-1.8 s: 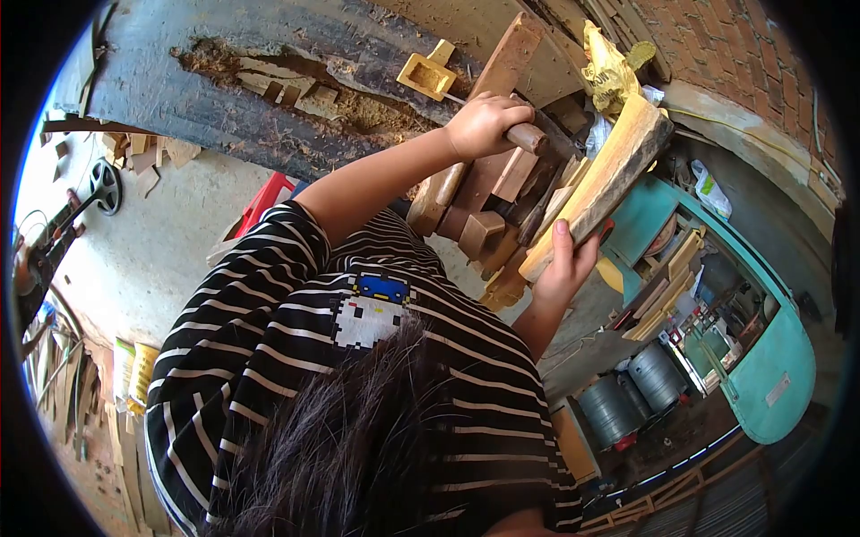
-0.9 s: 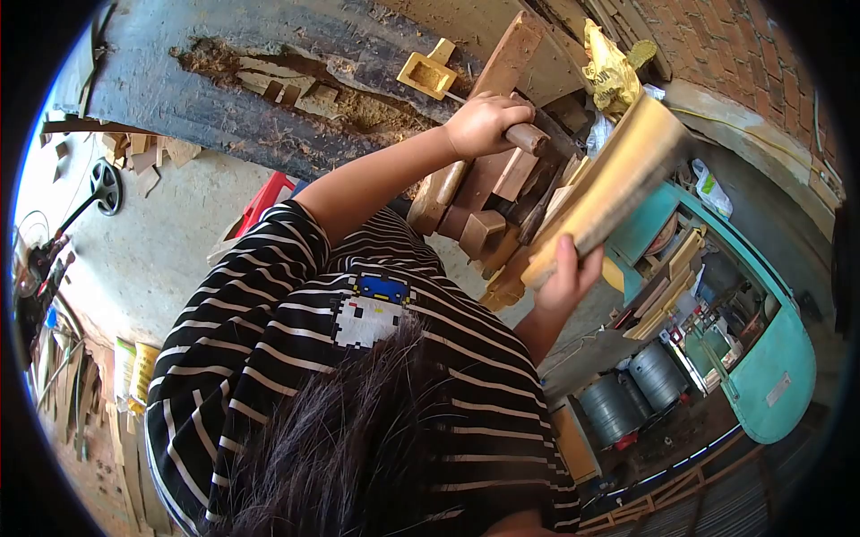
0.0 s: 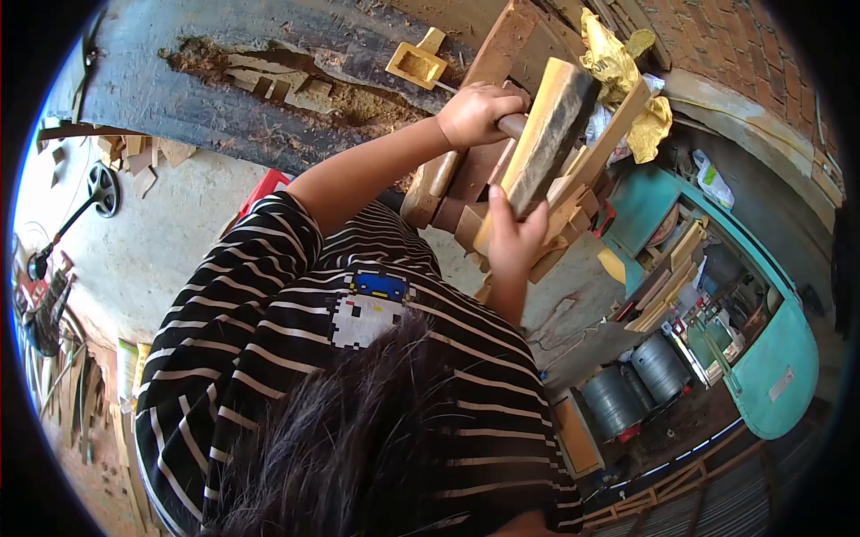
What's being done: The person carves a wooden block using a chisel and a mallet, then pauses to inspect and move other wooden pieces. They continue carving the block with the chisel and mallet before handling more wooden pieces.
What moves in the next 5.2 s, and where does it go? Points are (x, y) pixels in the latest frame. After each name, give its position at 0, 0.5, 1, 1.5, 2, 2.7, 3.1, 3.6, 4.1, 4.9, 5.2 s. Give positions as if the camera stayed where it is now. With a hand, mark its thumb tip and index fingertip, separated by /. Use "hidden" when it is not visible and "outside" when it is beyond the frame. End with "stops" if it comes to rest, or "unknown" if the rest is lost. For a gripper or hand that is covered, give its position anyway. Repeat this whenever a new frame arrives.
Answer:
chisel with dark wooden handle: (489, 113) (496, 109) (496, 113) (496, 109) (489, 113) (447, 139) (428, 94) (418, 65) (427, 56) (473, 133) (481, 130)
yellow and dark wooden mallet club: (540, 150) (564, 151) (598, 143) (627, 184) (542, 128) (551, 197) (542, 201) (513, 191) stops
left hand: (514, 129)/(519, 112) (522, 123)/(524, 107) (518, 128)/(524, 112) (517, 125)/(522, 107) (512, 128)/(516, 115) (457, 183)/(469, 180) (431, 103)/(432, 87) (424, 81)/(419, 55) (441, 68)/(421, 51) (489, 155)/(506, 141) (501, 151)/(515, 133)
right hand: (495, 189)/(522, 181) (522, 187)/(538, 182) (544, 181)/(561, 179) (548, 199)/(563, 184) (501, 160)/(530, 156) (524, 218)/(523, 214) (523, 216)/(521, 214) (491, 210)/(493, 207) (490, 214)/(497, 210) stops

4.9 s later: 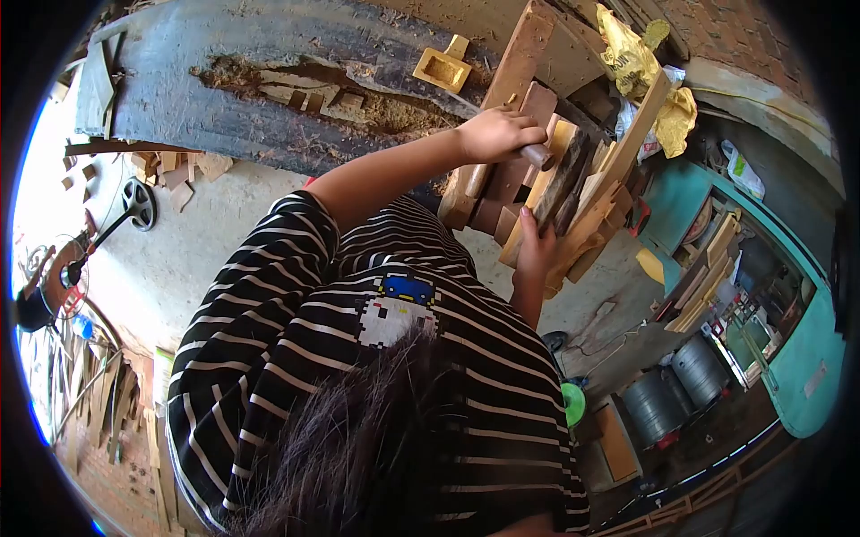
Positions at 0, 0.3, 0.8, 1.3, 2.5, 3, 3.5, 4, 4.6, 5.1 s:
chisel with dark wooden handle: (505, 133) (512, 129) (517, 124) (520, 117) (509, 114) (506, 119) (495, 121) (476, 121) (354, 68) (315, 141)
yellow and dark wooden mallet club: (546, 191) (548, 189) (545, 185) (649, 268) (593, 145) (557, 150) (560, 168) (571, 192) (518, 206) (500, 200)
left hand: (522, 154)/(537, 139) (533, 149)/(545, 130) (537, 140)/(546, 125) (544, 129)/(547, 113) (532, 128)/(533, 110) (530, 134)/(532, 120) (517, 139)/(523, 121) (497, 137)/(496, 118) (324, 51)/(336, 54) (309, 119)/(309, 125)
right hand: (529, 206)/(533, 204) (529, 207)/(536, 202) (526, 203)/(530, 199) (591, 256)/(585, 237) (535, 193)/(566, 183) (518, 185)/(539, 178) (532, 197)/(538, 191) (543, 213)/(546, 210) (491, 225)/(497, 224) (476, 220)/(486, 222)

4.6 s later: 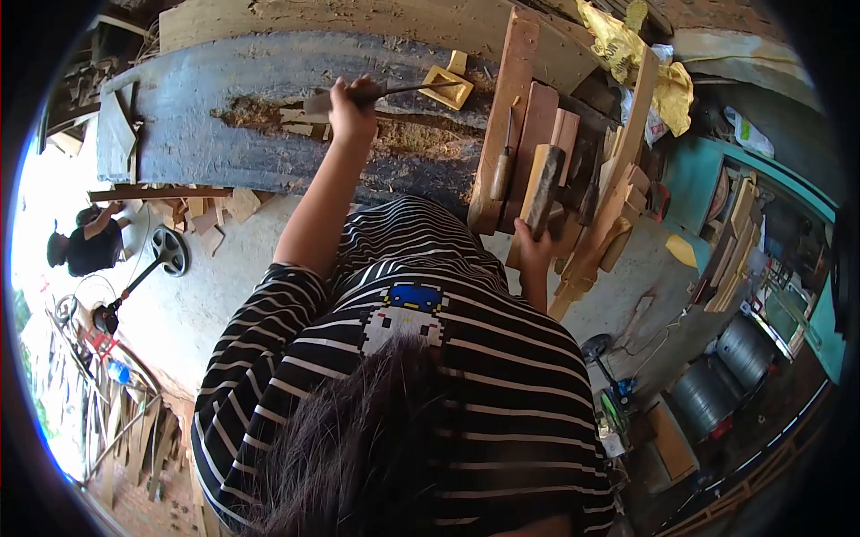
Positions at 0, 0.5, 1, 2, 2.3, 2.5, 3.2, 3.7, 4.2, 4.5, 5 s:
chisel with dark wooden handle: (368, 93) (341, 167) (342, 167) (348, 172) (344, 177) (351, 200) (391, 217) (416, 188) (464, 184) stops
yellow and dark wooden mallet club: (540, 196) (523, 196) (519, 194) stops
claw hammer with wooden handle: hidden hidden hidden (619, 250) (622, 248) (624, 238) (640, 237) (690, 266) (637, 214) (553, 210) (446, 221)
left hand: (338, 80)/(349, 82) (332, 146)/(333, 152) (340, 147)/(338, 151) (341, 148)/(340, 151) (330, 146)/(333, 151) (330, 169)/(335, 179) (362, 191)/(367, 205) (420, 174)/(400, 173) (467, 190)/(444, 178) (449, 180)/(444, 177) (383, 204)/(385, 195)
right hand: (519, 221)/(524, 221) (504, 221)/(514, 223) (494, 218)/(512, 222) (533, 231)/(539, 228) (618, 254)/(623, 257) (612, 242)/(615, 248) (625, 241)/(624, 242) (661, 269)/(660, 269) (608, 262)/(617, 255) (560, 258)/(569, 242) (485, 244)/(489, 218)

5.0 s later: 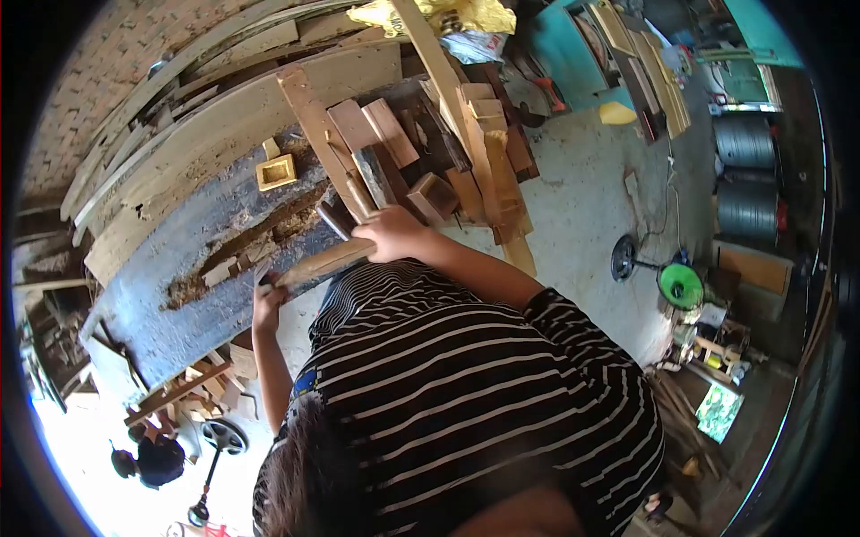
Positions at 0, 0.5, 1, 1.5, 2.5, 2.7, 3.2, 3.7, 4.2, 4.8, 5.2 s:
chisel with dark wooden handle: (337, 224) (337, 224) (337, 224) (343, 230) (346, 217) (345, 221) (340, 219) (336, 224) (342, 216) (331, 219) (283, 234)
claw hammer with wooden handle: (316, 266) (186, 311) (247, 354) (280, 380) (212, 458) (210, 446) (205, 417) (205, 417) hidden hidden hidden
red plastic stool with wooden seat: (334, 391) (334, 391) (334, 391) (334, 391) (334, 391) (334, 391) (334, 391) (334, 391) (326, 392) (311, 388) hidden
left hand: (283, 289)/(280, 281) (213, 356)/(214, 362) (284, 380)/(289, 386) (310, 393)/(321, 396) (235, 463)/(233, 453) (235, 424)/(240, 413) (246, 428)/(253, 420) (269, 381)/(272, 372) (346, 365)/(342, 365) (313, 356)/(311, 353) (253, 229)/(258, 207)
right hand: (373, 256)/(358, 236) (334, 263)/(322, 250) (364, 262)/(342, 241) (372, 266)/(359, 245) (366, 251)/(369, 252) (368, 254)/(370, 253) (366, 252)/(371, 250) (359, 255)/(366, 253) (360, 250)/(364, 252) (356, 243)/(360, 245) (334, 257)/(330, 255)

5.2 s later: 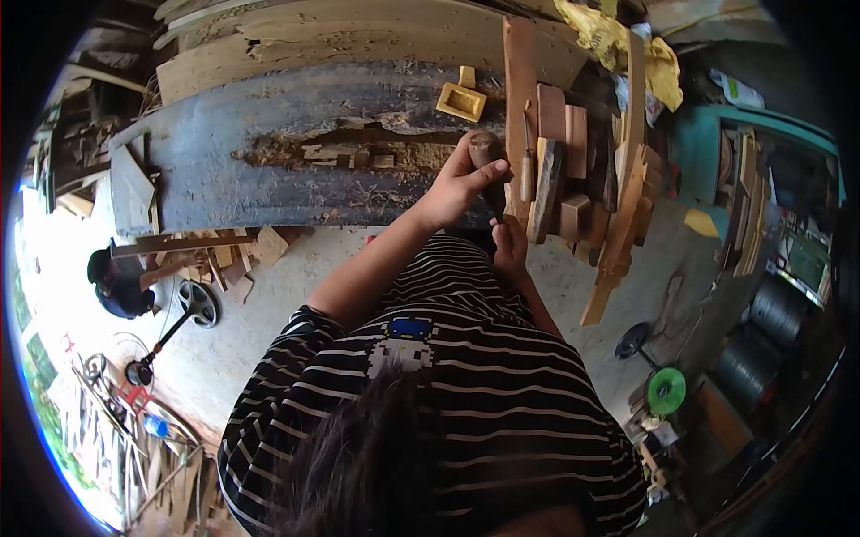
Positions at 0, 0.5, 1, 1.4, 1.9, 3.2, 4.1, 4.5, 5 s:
chisel with dark wooden handle: (490, 179) (433, 76) (498, 74) (522, 124) (530, 133) (539, 130) (533, 123) stops
left hand: (499, 163)/(497, 140) (452, 63)/(432, 59) (527, 84)/(504, 69) (549, 142)/(548, 126) (553, 151)/(558, 133) (564, 144)/(564, 127) (561, 136)/(557, 120) (558, 127)/(553, 112) (558, 131)/(551, 118)
right hand: (505, 225)/(497, 219) (530, 219)/(553, 208) stops

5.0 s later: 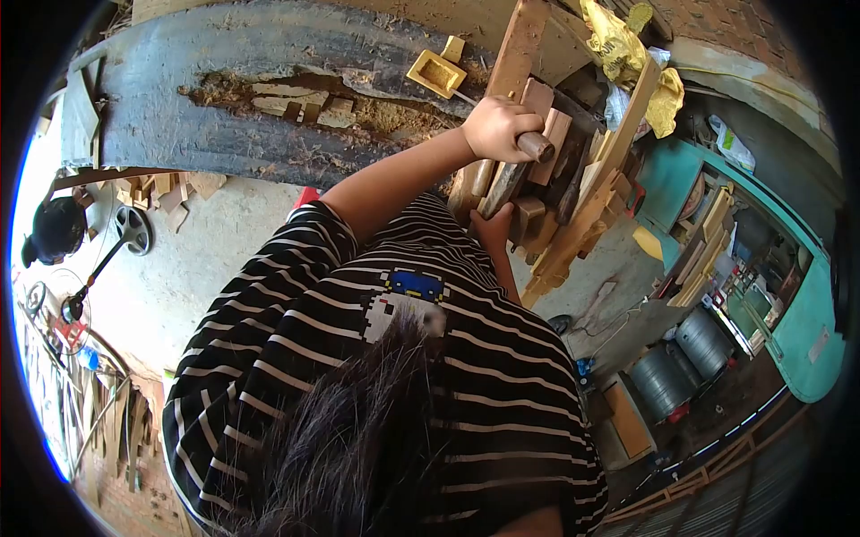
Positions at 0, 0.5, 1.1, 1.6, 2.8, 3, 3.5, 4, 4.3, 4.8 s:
chisel with dark wooden handle: (507, 128) (503, 123) (506, 122) (505, 130) (497, 116) (495, 119) (502, 125) (444, 69) (413, 57) (394, 65)
yellow and dark wooden mallet club: (503, 184) (581, 206) (641, 200) (595, 175) (544, 133) (544, 131) (564, 156) (532, 168) (533, 176) (525, 181)
left hand: (535, 147)/(532, 132) (527, 141)/(526, 124) (532, 142)/(530, 123) (534, 150)/(533, 132) (528, 132)/(526, 116) (519, 136)/(521, 119) (525, 147)/(529, 127) (469, 62)/(466, 64) (422, 38)/(414, 41) (385, 33)/(378, 41)
right hand: (473, 212)/(497, 204) (526, 236)/(550, 220) (568, 235)/(615, 224) (548, 214)/(571, 206) (512, 173)/(542, 169) (514, 175)/(538, 167) (529, 197)/(548, 187) (510, 206)/(523, 202) (512, 210)/(521, 208) (504, 215)/(514, 211)

